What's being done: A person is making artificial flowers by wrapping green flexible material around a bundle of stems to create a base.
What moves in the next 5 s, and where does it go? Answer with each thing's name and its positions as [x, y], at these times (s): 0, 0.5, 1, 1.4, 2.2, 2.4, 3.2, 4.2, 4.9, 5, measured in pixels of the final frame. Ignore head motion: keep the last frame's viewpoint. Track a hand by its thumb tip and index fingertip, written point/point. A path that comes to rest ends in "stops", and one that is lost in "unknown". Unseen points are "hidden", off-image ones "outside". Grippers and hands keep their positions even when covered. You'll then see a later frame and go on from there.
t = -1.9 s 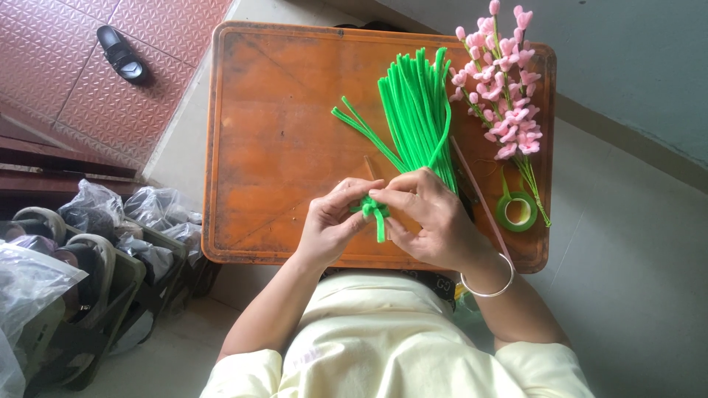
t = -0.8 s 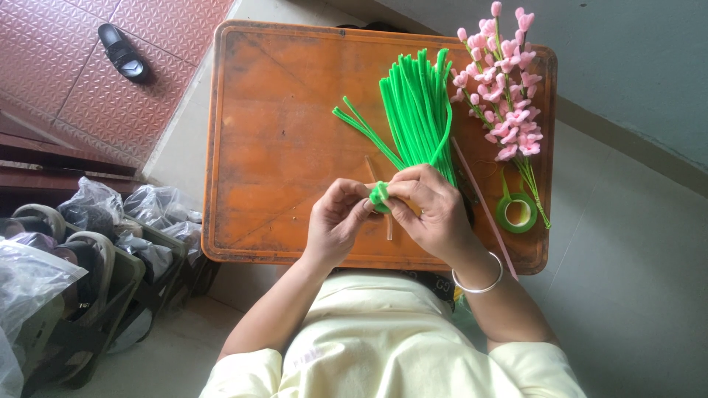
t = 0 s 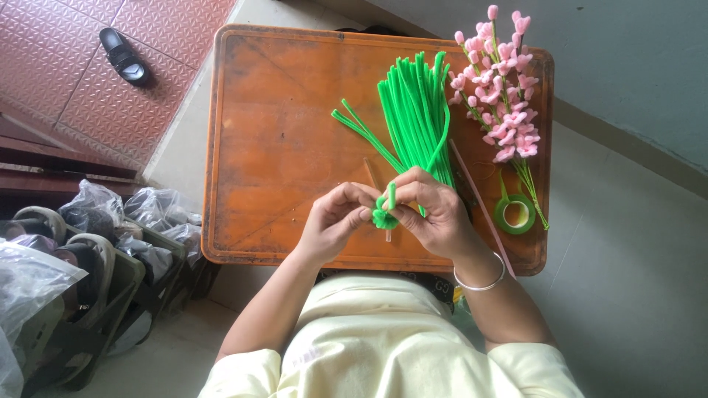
green pipe cleaner flower: [384, 213] [382, 208] [384, 206] [381, 204] [378, 211] [378, 207] [381, 198] [377, 187] [371, 192] [371, 192]
left hand: [371, 209]/[373, 209] [370, 200]/[368, 199] [380, 216]/[372, 214] [376, 213]/[370, 219] [368, 212]/[357, 205] [369, 211]/[356, 207] [382, 213]/[379, 193] [377, 199]/[367, 187] stops
right hand: [387, 207]/[385, 207] [400, 208]/[391, 192] [396, 202]/[395, 193] [394, 212]/[391, 209] [398, 224]/[399, 213] [389, 216]/[387, 211] [391, 201]/[390, 181] [380, 201]/[384, 196] stops

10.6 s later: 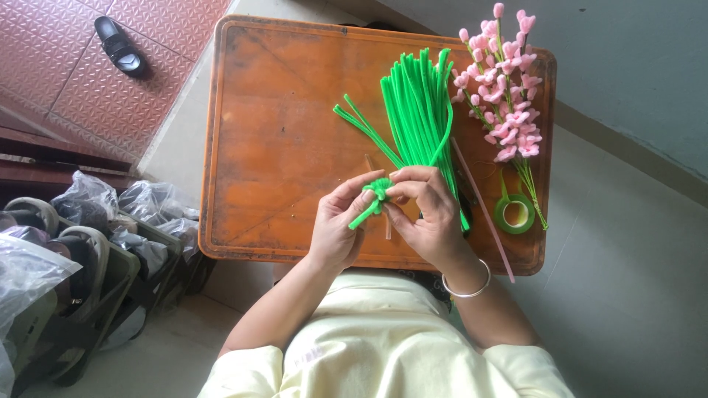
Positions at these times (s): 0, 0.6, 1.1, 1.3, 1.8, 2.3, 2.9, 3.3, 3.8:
left hand: [377, 191]/[381, 167] [379, 198]/[376, 172] [382, 200]/[381, 178] [380, 202]/[376, 176] [379, 203]/[374, 182] [382, 201]/[374, 185] [383, 210]/[379, 190] stops
right hand: [382, 198]/[387, 189] [390, 196]/[396, 191] [391, 200]/[395, 197] [393, 198]/[394, 191] [390, 206]/[386, 205] [392, 206]/[394, 204] [389, 210]/[384, 207] [389, 206]/[387, 200] [390, 207]/[390, 205]

